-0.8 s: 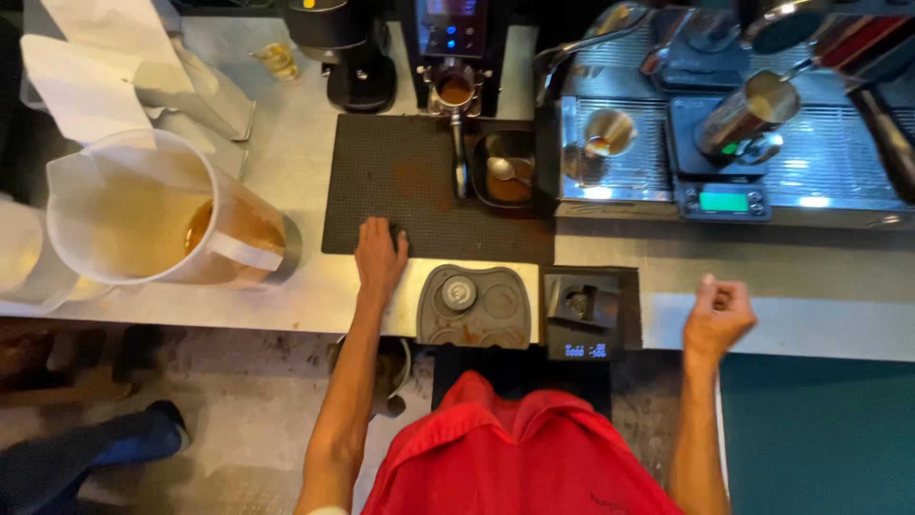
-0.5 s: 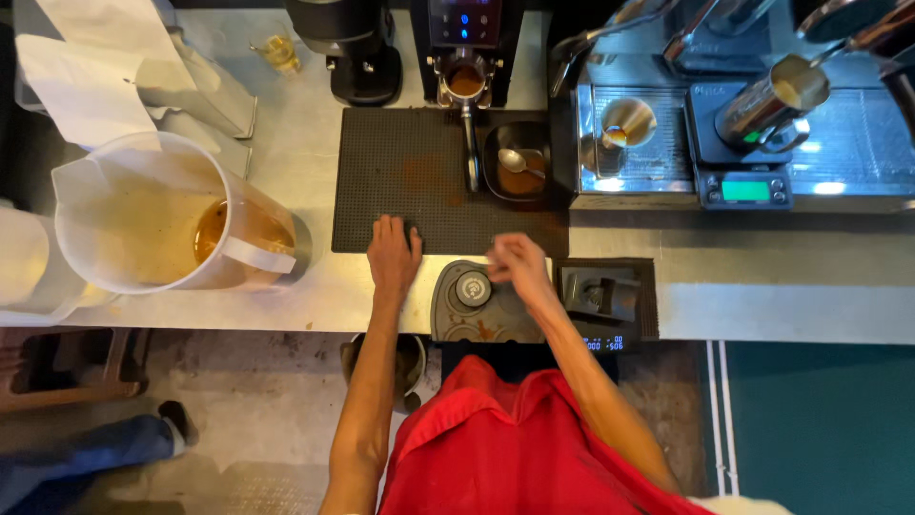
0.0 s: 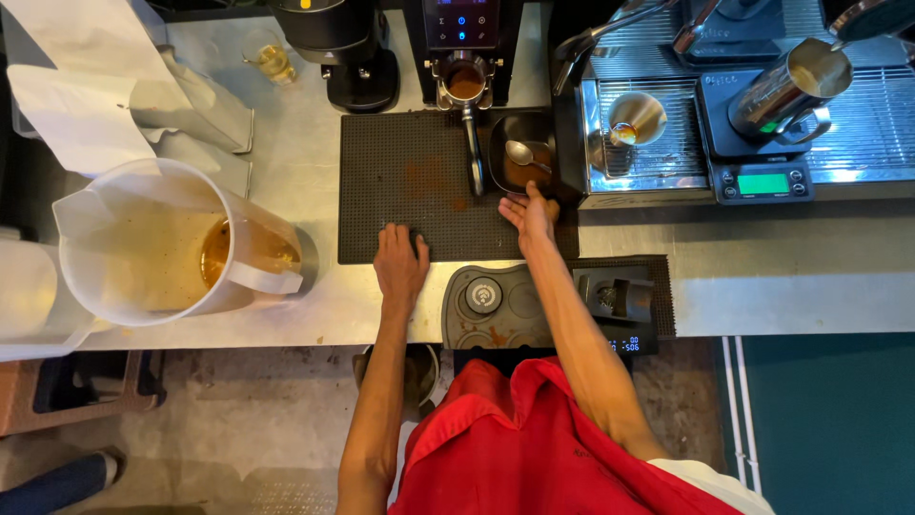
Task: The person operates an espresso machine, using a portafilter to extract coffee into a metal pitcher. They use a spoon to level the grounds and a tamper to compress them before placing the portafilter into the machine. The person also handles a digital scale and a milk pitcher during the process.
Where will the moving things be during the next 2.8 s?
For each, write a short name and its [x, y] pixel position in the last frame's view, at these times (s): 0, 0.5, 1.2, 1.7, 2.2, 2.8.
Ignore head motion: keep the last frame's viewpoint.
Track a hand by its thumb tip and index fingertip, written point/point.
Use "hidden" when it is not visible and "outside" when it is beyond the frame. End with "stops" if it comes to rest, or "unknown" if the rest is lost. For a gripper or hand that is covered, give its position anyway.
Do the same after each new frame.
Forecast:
right hand: [533, 180]/[533, 192] [482, 242]/[482, 247] [463, 146]/[483, 143] [448, 137]/[454, 139] [445, 151]/[445, 156] [452, 148]/[453, 151]

